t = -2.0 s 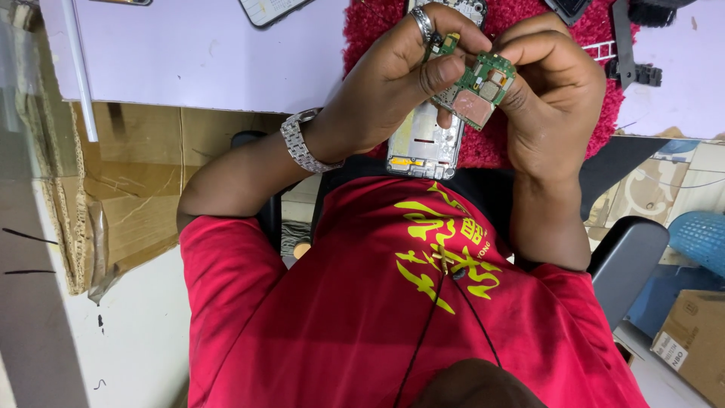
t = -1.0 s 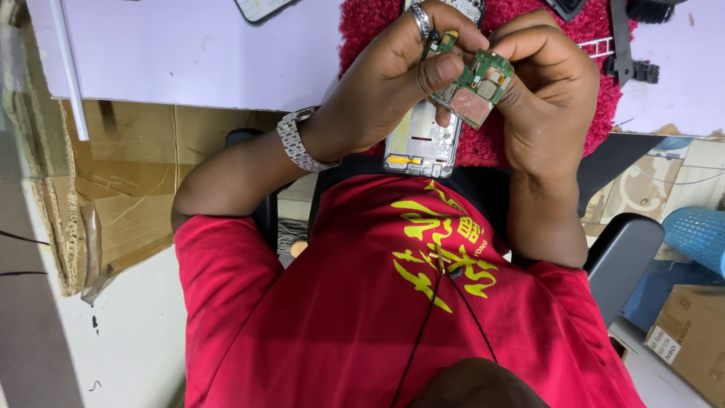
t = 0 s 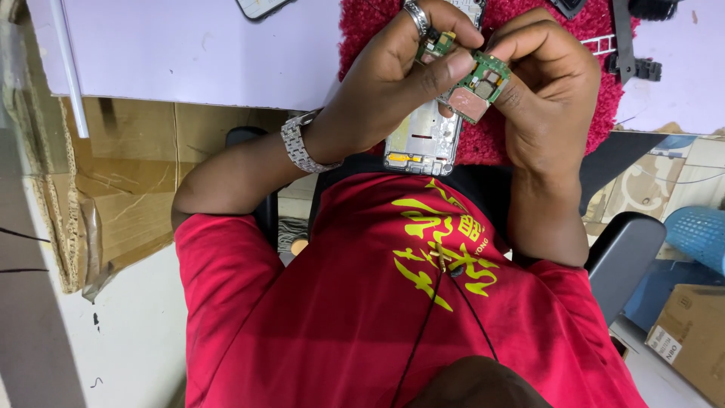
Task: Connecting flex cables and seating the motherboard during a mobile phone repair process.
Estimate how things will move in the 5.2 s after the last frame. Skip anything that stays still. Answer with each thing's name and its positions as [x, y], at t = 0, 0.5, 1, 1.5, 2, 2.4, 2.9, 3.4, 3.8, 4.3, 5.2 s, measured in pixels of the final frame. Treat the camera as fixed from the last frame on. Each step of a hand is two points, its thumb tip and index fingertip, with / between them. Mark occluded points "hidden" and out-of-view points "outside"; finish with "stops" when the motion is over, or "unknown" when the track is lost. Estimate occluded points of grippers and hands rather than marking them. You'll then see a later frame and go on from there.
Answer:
green phone motherboard: [467, 84] [461, 75] [471, 68] [477, 72] [484, 90] [483, 88] [483, 88] [482, 91] [480, 86] [471, 71] hidden
left hand: [465, 60]/[473, 43] [461, 54]/[462, 41] [465, 60]/[465, 54] [469, 67]/[467, 63] [469, 91]/[485, 78] [472, 93]/[481, 78] [474, 92]/[479, 83] [475, 94]/[477, 90] [473, 84]/[468, 86] [469, 89]/[484, 56] [437, 35]/[373, 74]
right hand: [479, 66]/[491, 59] [523, 67]/[503, 64] [483, 77]/[504, 57] [483, 87]/[506, 62] [489, 90]/[498, 79] [496, 94]/[498, 80] [494, 92]/[499, 79] [495, 94]/[497, 88] [493, 89]/[493, 84] [495, 61]/[504, 51] [524, 29]/[528, 31]

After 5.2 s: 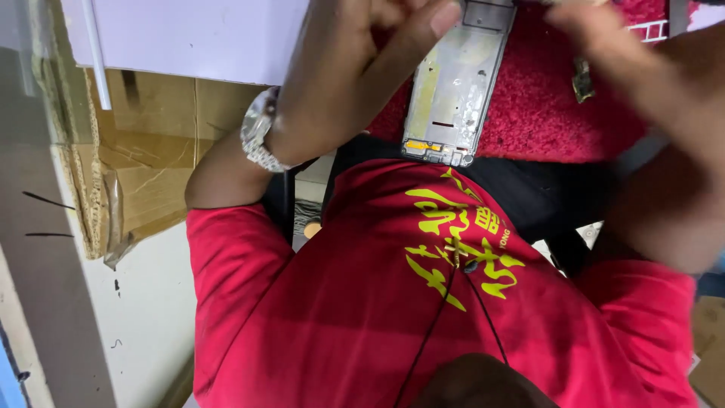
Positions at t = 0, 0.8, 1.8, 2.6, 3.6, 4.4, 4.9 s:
green phone motherboard: hidden [607, 44] [479, 67] [474, 65] [474, 65] [496, 84] [490, 85]
silver phone frame: [457, 77] [460, 107] [459, 114] [459, 113] [460, 112] [467, 109] [464, 104]
left hand: [452, 13]/[382, 54] [468, 198]/[477, 191] [460, 186]/[474, 162] [458, 184]/[475, 159] [458, 181]/[474, 164] [454, 171]/[475, 166] [457, 184]/[473, 168]
right hand: [557, 11]/[561, 14] [611, 69]/[637, 60] [479, 94]/[508, 72] [472, 99]/[502, 67] [470, 101]/[520, 44] [558, 95]/[547, 79] [512, 109]/[506, 134]

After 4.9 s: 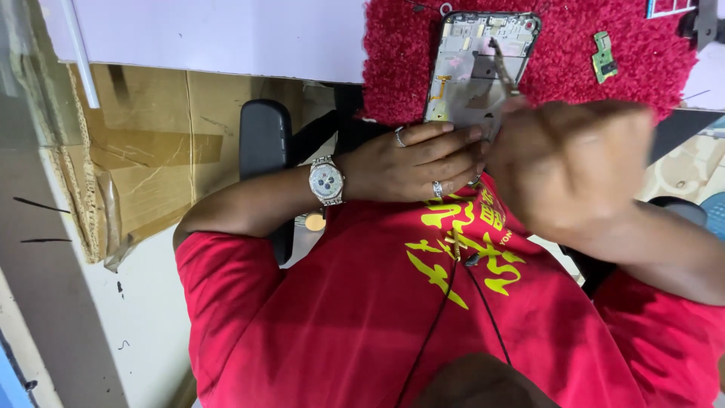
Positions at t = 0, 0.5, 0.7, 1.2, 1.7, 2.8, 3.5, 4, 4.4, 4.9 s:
green phone motherboard: [504, 74] [442, 78] [436, 80] [416, 96] [479, 50] [466, 54] [546, 37] [567, 27] [558, 23] [557, 33]
silver phone frame: [472, 93] [494, 59] [496, 50] [451, 25] [460, 104] [462, 107] [515, 99] [535, 94] [527, 90] [526, 103]
left hand: [466, 177]/[482, 160] [438, 173]/[439, 179] [457, 174]/[466, 165] [458, 170]/[474, 158] [456, 172]/[476, 158] [456, 170]/[478, 160] [442, 251]/[493, 191] [542, 49]/outside [528, 53]/outside [535, 79]/[529, 5]
right hand: [527, 99]/[522, 126] [397, 142]/[417, 112] [457, 127]/[437, 117] [437, 83]/[418, 51] [468, 86]/[512, 41] [459, 101]/[489, 55] [565, 52]/[615, 11] [596, 25]/[604, 40] [566, 61]/[606, 18] [565, 66]/[595, 37]

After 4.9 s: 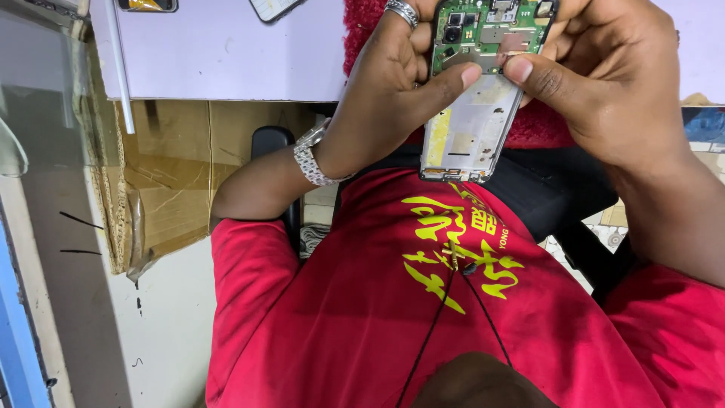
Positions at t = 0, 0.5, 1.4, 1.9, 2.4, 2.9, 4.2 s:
green phone motherboard: [491, 36] [478, 41] [486, 65] [489, 63] [494, 74] [489, 66] [478, 43]
silver phone frame: [477, 95] [468, 99] [477, 86] [480, 80] [484, 81] [479, 81] [466, 104]
left hand: [477, 72]/[463, 16] [475, 70]/[461, 11] [474, 97]/[468, 52] [484, 95]/[473, 53] [475, 108]/[477, 66] [478, 104]/[473, 57] [471, 76]/[448, 30]
right hand: [505, 63]/[525, 38] [496, 62]/[535, 53] [494, 66]/[531, 47] [491, 61]/[525, 47] [490, 84]/[522, 46] [495, 69]/[524, 47] [504, 48]/[514, 45]

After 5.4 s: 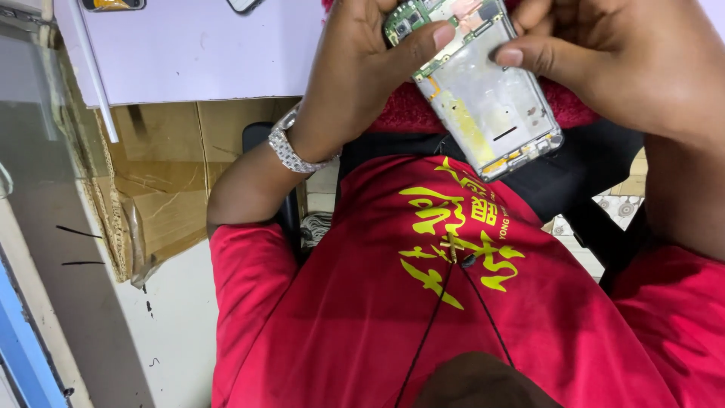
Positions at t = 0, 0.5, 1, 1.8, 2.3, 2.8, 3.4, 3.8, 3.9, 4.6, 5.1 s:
green phone motherboard: [450, 23] [449, 29] [452, 113] [421, 93] [425, 88] [415, 72] [396, 60] stops
silver phone frame: [478, 79] [480, 78] [501, 144] [478, 118] [472, 116] [470, 96] [467, 76] [462, 75] stops
small green sub-board: hidden hidden [544, 42] [544, 42] [544, 42] [544, 42] [604, 38] [579, 54] [575, 53] stops
left hand: [451, 26]/outside [454, 47]/[422, 8] [451, 168]/[469, 153] [446, 150]/[455, 138] [443, 141]/[451, 130] [451, 134]/[444, 116] [475, 126]/[445, 88] [476, 130]/[444, 84] [477, 132]/[444, 83] [477, 132]/[439, 85] [478, 126]/[437, 81]
right hand: [499, 61]/[510, 52] [510, 70]/[493, 16] [517, 135]/[484, 79] [464, 16]/[468, 22] unknown

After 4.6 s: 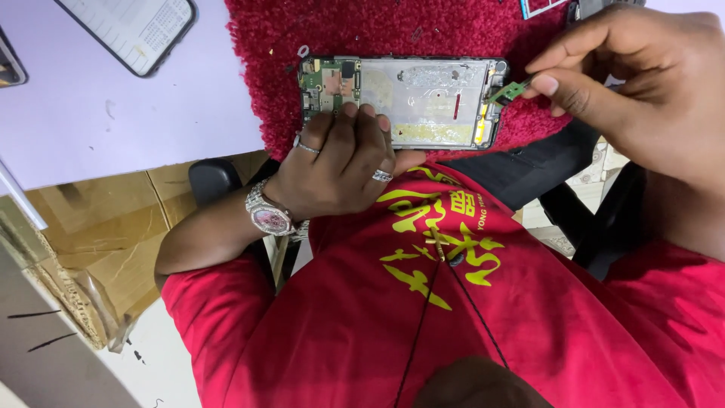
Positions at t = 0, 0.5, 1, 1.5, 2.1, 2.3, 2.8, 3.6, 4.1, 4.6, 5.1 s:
green phone motherboard: [331, 90] [331, 90] [331, 90] [331, 90] [331, 90] [331, 90] [331, 90] [331, 90] [331, 90] [328, 102] [316, 119]
silver phone frame: [402, 103] [401, 101] [403, 105] [400, 105] [399, 105] [400, 106] [397, 107] [399, 107] [398, 109] [408, 123] [401, 146]
small green sub-board: [509, 93] [511, 91] [511, 110] [521, 107] [489, 102] [491, 102] [489, 108] [489, 109] [492, 107] [503, 145] [511, 196]
left hand: [430, 157]/[379, 118] [429, 153]/[376, 116] [429, 158]/[376, 119] [429, 158]/[370, 117] [431, 157]/[372, 119] [430, 157]/[372, 119] [430, 159]/[371, 118] [428, 158]/[372, 119] [424, 164]/[375, 126] [414, 169]/[379, 150] [302, 147]/[247, 73]
right hand: [534, 77]/[536, 60] [536, 68]/[544, 59] [507, 126]/[526, 148] [519, 112]/[555, 165] [489, 123]/[511, 144] [501, 124]/[509, 133] [501, 119]/[503, 85] [494, 121]/[512, 103] [517, 119]/[497, 85] [521, 90]/[529, 29] [515, 136]/[546, 100]

